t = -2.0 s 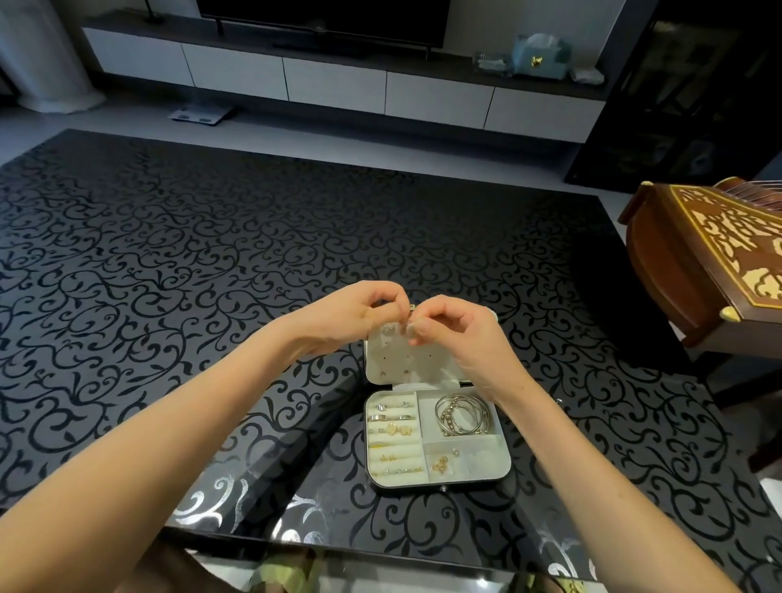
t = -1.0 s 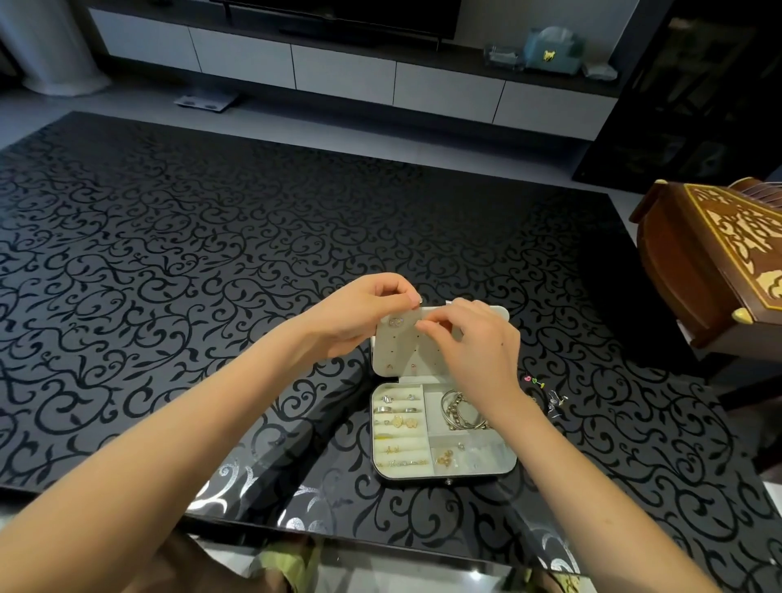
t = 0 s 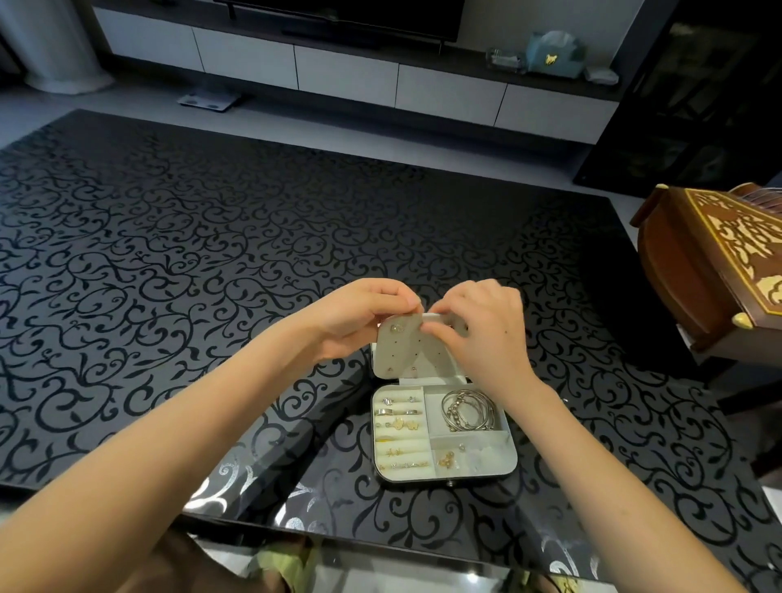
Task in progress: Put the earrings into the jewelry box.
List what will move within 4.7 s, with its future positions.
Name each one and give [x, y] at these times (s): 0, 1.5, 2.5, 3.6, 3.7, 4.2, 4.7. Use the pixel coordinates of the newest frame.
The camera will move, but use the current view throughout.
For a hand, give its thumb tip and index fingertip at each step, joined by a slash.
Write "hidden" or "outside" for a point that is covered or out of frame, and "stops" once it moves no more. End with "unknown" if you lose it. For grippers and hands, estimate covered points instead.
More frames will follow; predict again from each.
left hand: [416, 307]/[422, 315] [431, 370]/[437, 373] [423, 373]/[426, 375] [425, 382]/[431, 380] [425, 384]/[428, 381] [426, 380]/[429, 378] [423, 372]/[423, 376]
right hand: [416, 321]/[431, 313] [429, 363]/[443, 371] [426, 363]/[436, 373] [430, 367]/[440, 375] stops

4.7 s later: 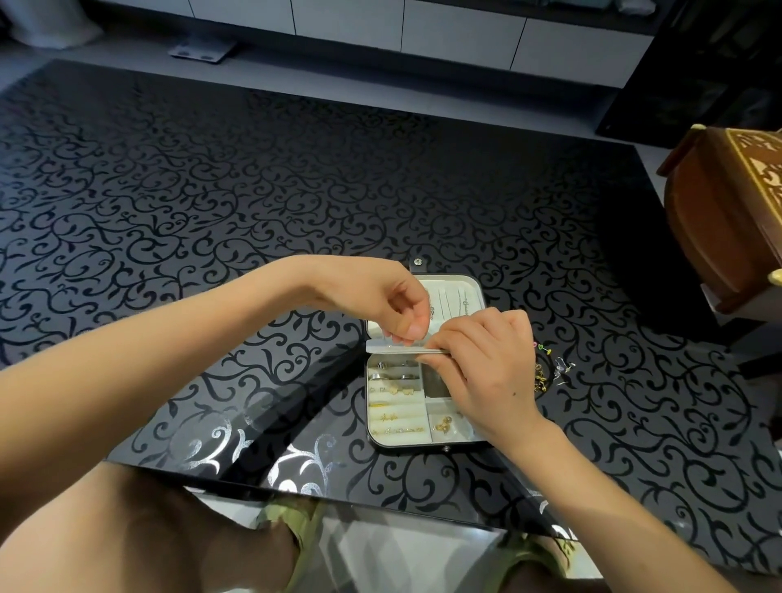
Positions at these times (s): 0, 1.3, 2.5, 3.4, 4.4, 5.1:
left hand: [418, 336]/[418, 340] [425, 331]/[423, 332] [420, 333]/[413, 344] [428, 332]/[414, 345] [423, 331]/[422, 334] [420, 297]/[417, 280]
right hand: [426, 330]/[436, 340] [422, 318]/[436, 326] [421, 331]/[433, 334] [421, 331]/[434, 333] [415, 318]/[434, 321] [462, 274]/[465, 268]

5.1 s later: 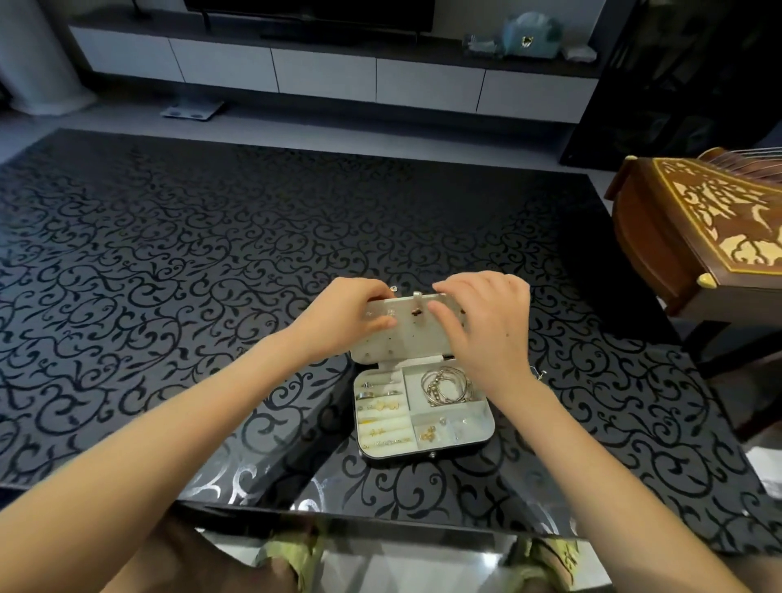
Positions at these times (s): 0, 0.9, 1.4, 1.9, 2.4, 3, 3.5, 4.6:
tiny clear earring back: hidden hidden hidden [519, 375] [391, 313] [382, 306] [366, 287] [373, 303]
left hand: [398, 318]/[395, 303] [399, 302]/[393, 297] [382, 290]/[379, 267] [380, 317]/[388, 306] [386, 316]/[397, 310] [367, 302]/[376, 309] [357, 286]/[370, 286] [366, 301]/[377, 304]
right hand: [431, 295]/[434, 289] [541, 353]/[534, 348] [512, 404]/[517, 391] [520, 373]/[516, 375] [384, 314]/[375, 319] [384, 305]/[376, 313] [386, 319]/[382, 329] [383, 333]/[408, 296]

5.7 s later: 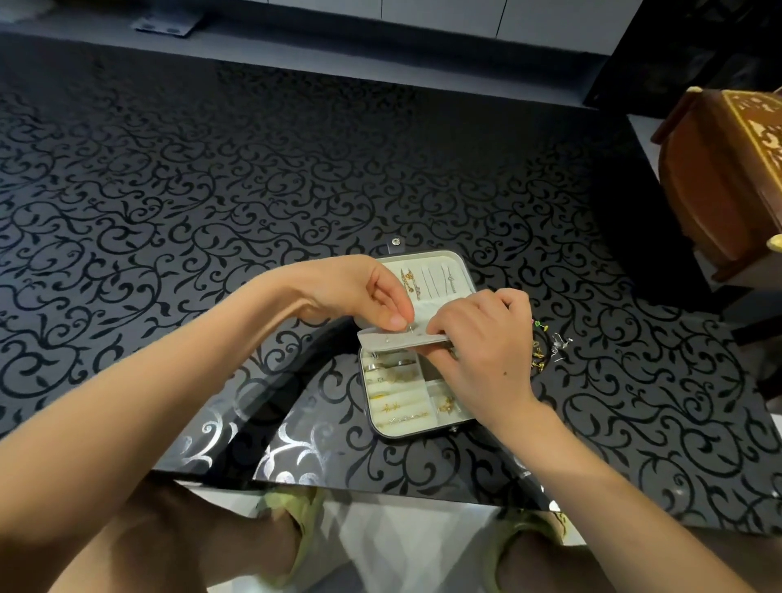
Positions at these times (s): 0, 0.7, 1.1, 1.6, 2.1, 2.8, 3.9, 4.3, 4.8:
left hand: [400, 332]/[411, 327] [410, 329]/[414, 336] [409, 329]/[411, 333] [406, 331]/[412, 330] [407, 334]/[414, 332] [416, 330]/[421, 326] [408, 325]/[415, 321] stops
right hand: [439, 321]/[441, 326] [439, 314]/[431, 324] [439, 313]/[432, 323] [438, 304]/[431, 321] [443, 305]/[433, 322] [432, 312]/[434, 323] [440, 315]/[434, 326] stops

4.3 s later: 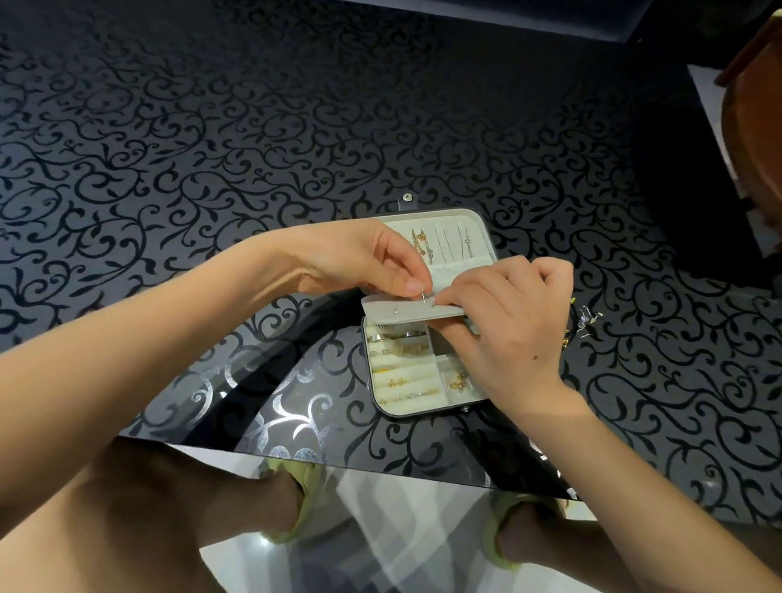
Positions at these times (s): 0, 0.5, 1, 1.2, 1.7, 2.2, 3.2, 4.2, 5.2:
tiny clear earring back: [425, 295] [426, 292] [430, 291] [427, 292] [427, 295] [429, 295] [429, 295] [428, 293] [400, 255]
left hand: [424, 294]/[429, 297] [420, 292]/[433, 287] [423, 289]/[430, 283] [421, 290]/[429, 281] [424, 297]/[428, 286] [423, 296]/[430, 280] [425, 296]/[434, 282] [423, 293]/[430, 276] [397, 260]/[404, 258]

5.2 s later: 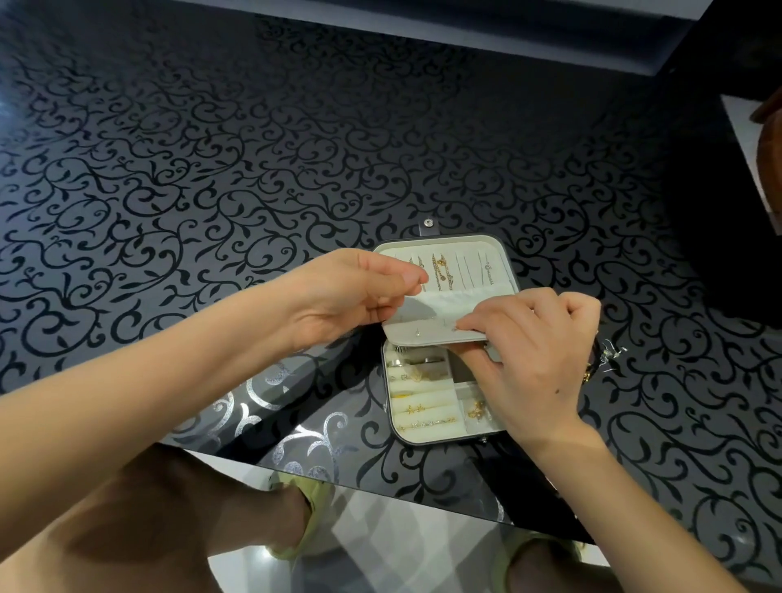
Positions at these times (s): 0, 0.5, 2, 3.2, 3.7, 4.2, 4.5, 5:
tiny clear earring back: [423, 280] [438, 270] [443, 273] [448, 318] [448, 318] [448, 317] [450, 321] [444, 324]
left hand: [419, 284]/[427, 283] [431, 286]/[448, 272] [439, 288]/[447, 276] [436, 325]/[451, 305] [433, 323]/[446, 304] [435, 325]/[446, 307] [448, 328]/[456, 313] [444, 331]/[445, 325]

